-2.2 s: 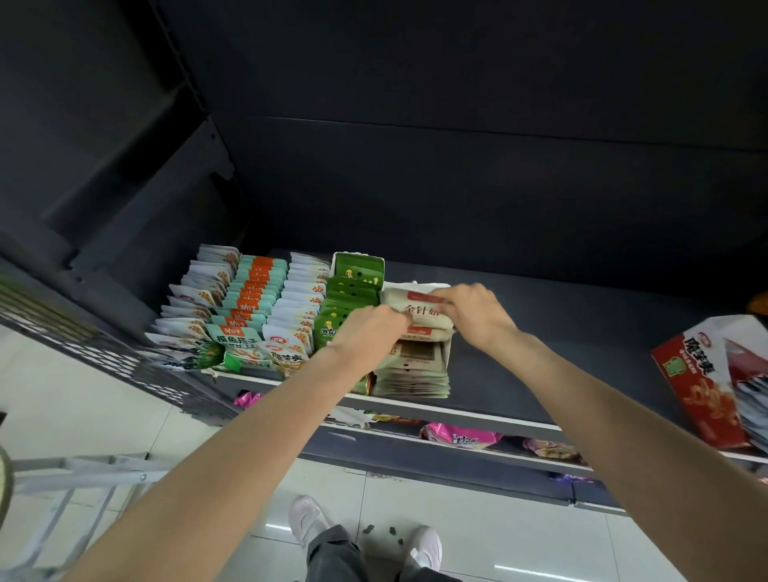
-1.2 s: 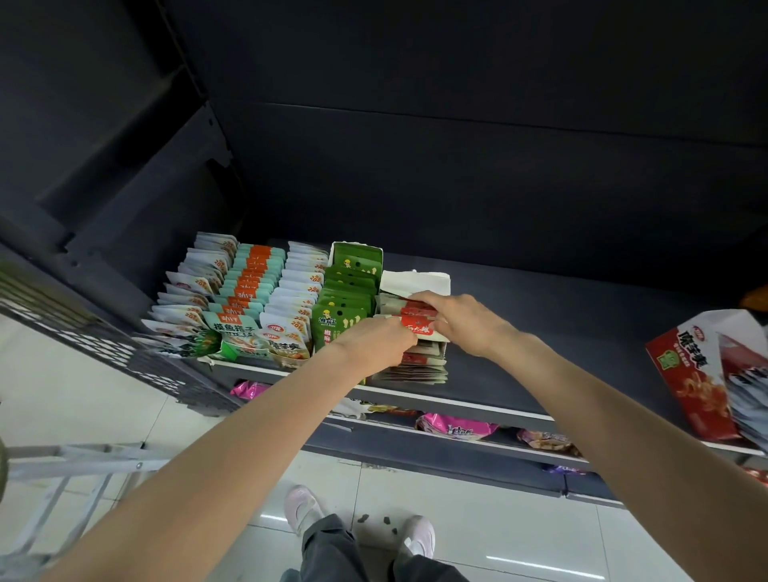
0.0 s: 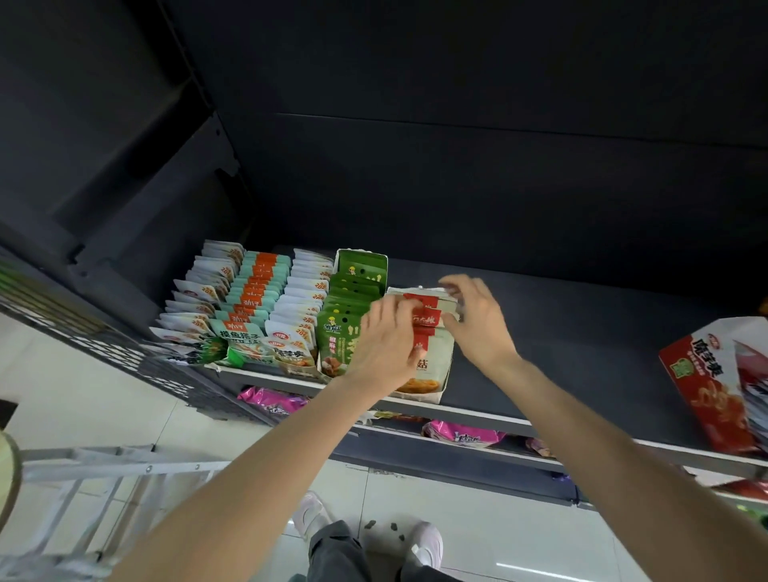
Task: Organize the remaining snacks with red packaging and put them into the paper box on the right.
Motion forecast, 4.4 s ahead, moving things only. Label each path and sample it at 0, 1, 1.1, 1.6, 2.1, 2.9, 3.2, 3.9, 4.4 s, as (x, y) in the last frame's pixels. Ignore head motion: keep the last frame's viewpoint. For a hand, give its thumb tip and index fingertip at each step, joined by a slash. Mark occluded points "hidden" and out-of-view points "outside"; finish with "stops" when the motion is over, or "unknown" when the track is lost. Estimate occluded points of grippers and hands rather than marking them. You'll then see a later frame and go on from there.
stack of red-and-cream enoki snack packets: (422, 336) (418, 339) (418, 338) (417, 340) (415, 341) (415, 338) (414, 336) (398, 339) (398, 339)
left hand: (427, 341)/(414, 295) (418, 366)/(414, 281) (420, 362)/(415, 281) (416, 358)/(408, 280) (398, 338)/(407, 268) (416, 359)/(412, 269) (412, 363)/(410, 272) (631, 354)/(631, 332) (749, 388)/(727, 365)
right hand: (447, 311)/(440, 279) (404, 361)/(426, 282) (412, 361)/(428, 279) (406, 366)/(437, 281) (417, 348)/(423, 288) (412, 351)/(449, 272) (392, 356)/(435, 277) (688, 381)/(678, 345) outside

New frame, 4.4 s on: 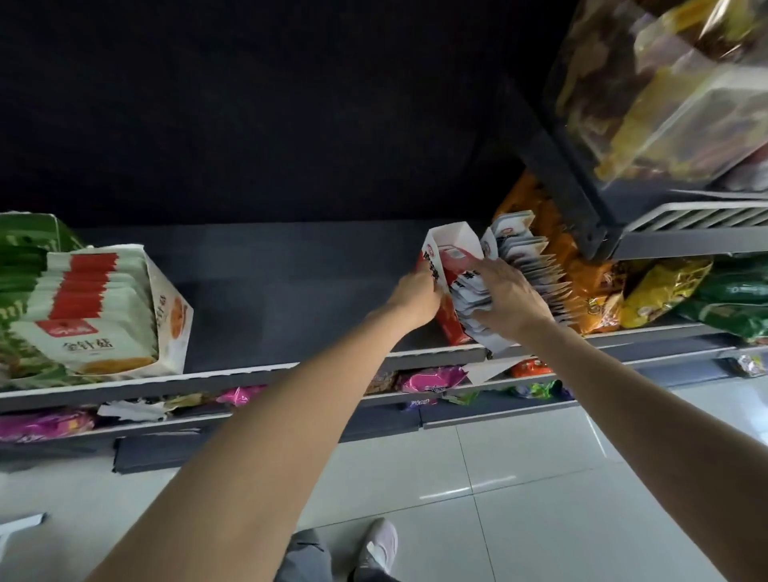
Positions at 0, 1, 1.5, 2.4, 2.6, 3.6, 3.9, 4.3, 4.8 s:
stack of red-and-white konjac snack packets: (479, 306) (476, 313) (479, 315) (470, 299) (469, 297) (464, 295) (466, 292) (467, 278) (462, 283)
left hand: (438, 284)/(432, 268) (471, 318)/(477, 284) (458, 277)/(465, 279) (473, 293)/(470, 296) (470, 291)/(460, 294) (443, 285)/(450, 246) (455, 283)/(453, 244) (450, 260)/(462, 217) (460, 223)/(463, 222)
right hand: (472, 314)/(469, 257) (481, 284)/(466, 259) (483, 291)/(476, 253) (492, 269)/(469, 264) (493, 261)/(474, 261) (479, 308)/(469, 278) (486, 300)/(468, 270) (482, 294)/(484, 243) (482, 291)/(481, 222)

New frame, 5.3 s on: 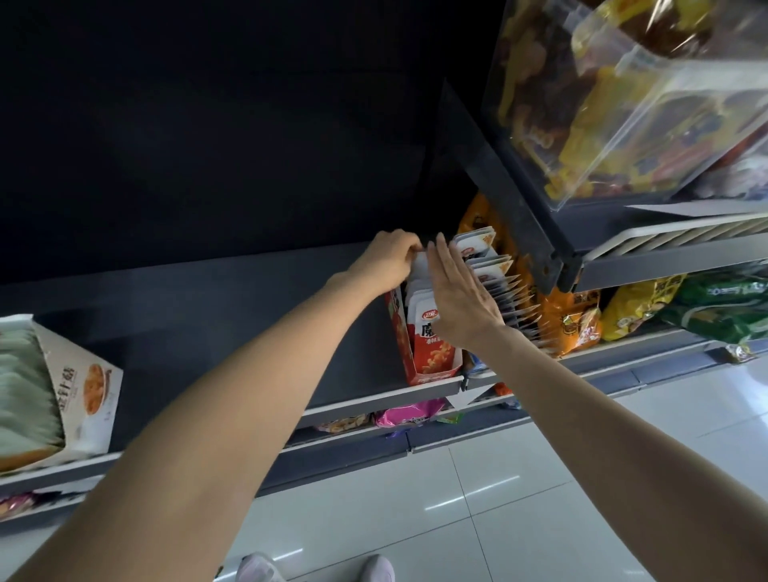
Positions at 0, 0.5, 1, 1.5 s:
left hand: (411, 250)/(422, 246) (395, 288)/(403, 244) (387, 319)/(399, 254) (396, 328)/(398, 263)
right hand: (442, 313)/(435, 237) (437, 290)/(436, 222) (406, 282)/(416, 238) (406, 270)/(404, 227)

